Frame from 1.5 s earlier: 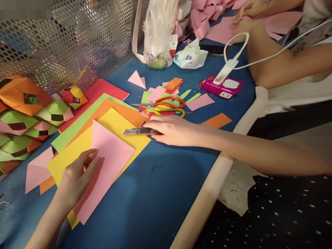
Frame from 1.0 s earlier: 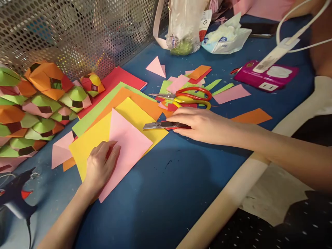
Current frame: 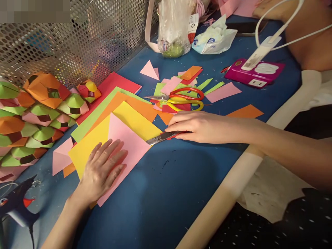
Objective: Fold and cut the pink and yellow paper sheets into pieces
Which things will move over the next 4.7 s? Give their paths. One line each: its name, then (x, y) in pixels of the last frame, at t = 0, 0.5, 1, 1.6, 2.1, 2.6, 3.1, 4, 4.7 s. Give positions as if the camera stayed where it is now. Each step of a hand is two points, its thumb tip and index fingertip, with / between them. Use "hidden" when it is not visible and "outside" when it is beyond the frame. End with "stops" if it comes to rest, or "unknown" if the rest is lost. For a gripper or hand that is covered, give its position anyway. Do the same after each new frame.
red and black utility knife: (168, 136) (169, 135) (169, 136) (171, 139) (170, 140) (170, 142) (170, 144) (167, 148) (166, 150)
right hand: (174, 135)/(164, 134) (176, 134)/(166, 135) (178, 135)/(168, 138) (178, 138)/(170, 139) (180, 140)/(171, 141) (179, 142)/(172, 142) (179, 144)/(172, 144) (177, 147)/(171, 149) (177, 150)/(170, 152)

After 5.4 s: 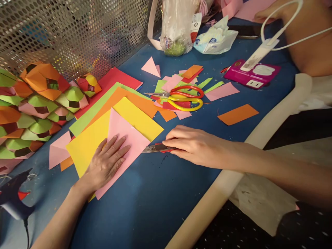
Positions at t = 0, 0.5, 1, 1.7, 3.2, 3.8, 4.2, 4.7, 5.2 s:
red and black utility knife: (162, 147) (161, 149) (161, 151) (158, 154) (155, 160) (154, 160) (152, 162) (151, 163) (150, 165)
right hand: (174, 149)/(167, 150) (173, 151)/(165, 153) (173, 153)/(164, 155) (169, 156)/(164, 158) (166, 161)/(161, 164) (164, 161)/(161, 165) (163, 163)/(160, 167) (161, 164)/(160, 169) (160, 167)/(159, 170)

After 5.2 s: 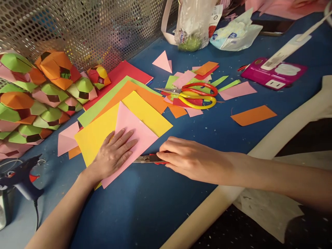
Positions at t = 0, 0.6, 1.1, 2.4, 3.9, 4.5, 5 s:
red and black utility knife: (157, 158) (156, 159) (153, 161) (151, 163) (149, 166) (149, 172) (151, 171)
right hand: (167, 161)/(165, 165) (166, 161)/(165, 165) (163, 162)/(163, 166) (161, 165)/(163, 171) (158, 169)/(160, 173) (158, 171)/(159, 174) (163, 172)/(160, 174)

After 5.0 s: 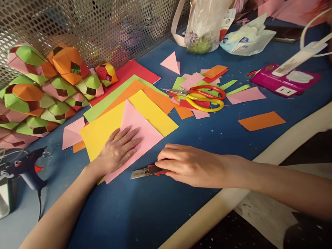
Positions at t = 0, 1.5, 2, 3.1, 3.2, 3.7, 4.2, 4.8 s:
red and black utility knife: (155, 169) (165, 171) (169, 154) (171, 135) (167, 130) (153, 118) (166, 149) (156, 173)
large pink paper sheet: (135, 138) (135, 138) (130, 141) (128, 143) (127, 143) (129, 150) (130, 153) (129, 156)
left hand: (134, 150)/(142, 139) (130, 153)/(129, 130) (119, 144)/(123, 129) (135, 156)/(128, 136) (136, 156)/(128, 138) (122, 146)/(127, 147) (123, 144)/(125, 144) (134, 154)/(139, 142)
right hand: (167, 171)/(163, 172) (177, 171)/(168, 173) (179, 157)/(169, 153) (179, 140)/(173, 135) (174, 134)/(168, 130) (159, 122)/(154, 119) (167, 150)/(158, 149) (168, 177)/(156, 174)

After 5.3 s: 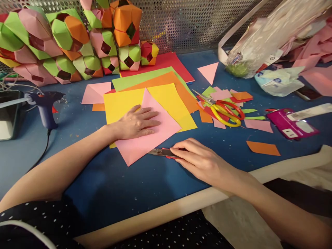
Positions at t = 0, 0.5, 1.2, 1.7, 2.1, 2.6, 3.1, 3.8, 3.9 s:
red and black utility knife: (169, 153) (166, 155) (165, 157) (165, 159) (160, 160) (158, 161) (157, 163) (156, 164) (154, 173)
right hand: (179, 158)/(167, 154) (178, 161)/(166, 157) (177, 163)/(164, 160) (175, 166)/(164, 162) (173, 166)/(162, 163) (170, 167)/(159, 166) (169, 169)/(158, 168) (168, 172)/(157, 170) (168, 174)/(157, 175)

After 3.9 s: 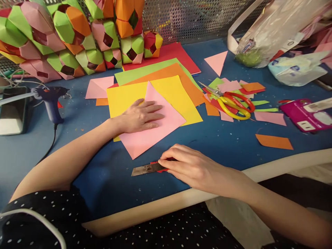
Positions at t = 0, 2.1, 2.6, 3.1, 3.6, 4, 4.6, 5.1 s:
red and black utility knife: (157, 167) (210, 115) stops
large pink paper sheet: (151, 122) (155, 120) (158, 119) (165, 115) (156, 115) (157, 97) (160, 107) (165, 114)
pink paper strip: hidden hidden (200, 46) (202, 60) stops
left hand: (158, 126)/(163, 118) (146, 96)/(148, 95) (151, 103)/(150, 101) (160, 137)/(159, 117) (143, 117)/(139, 118) (118, 101)/(108, 101) (137, 103)/(130, 98) (135, 109)/(128, 108)

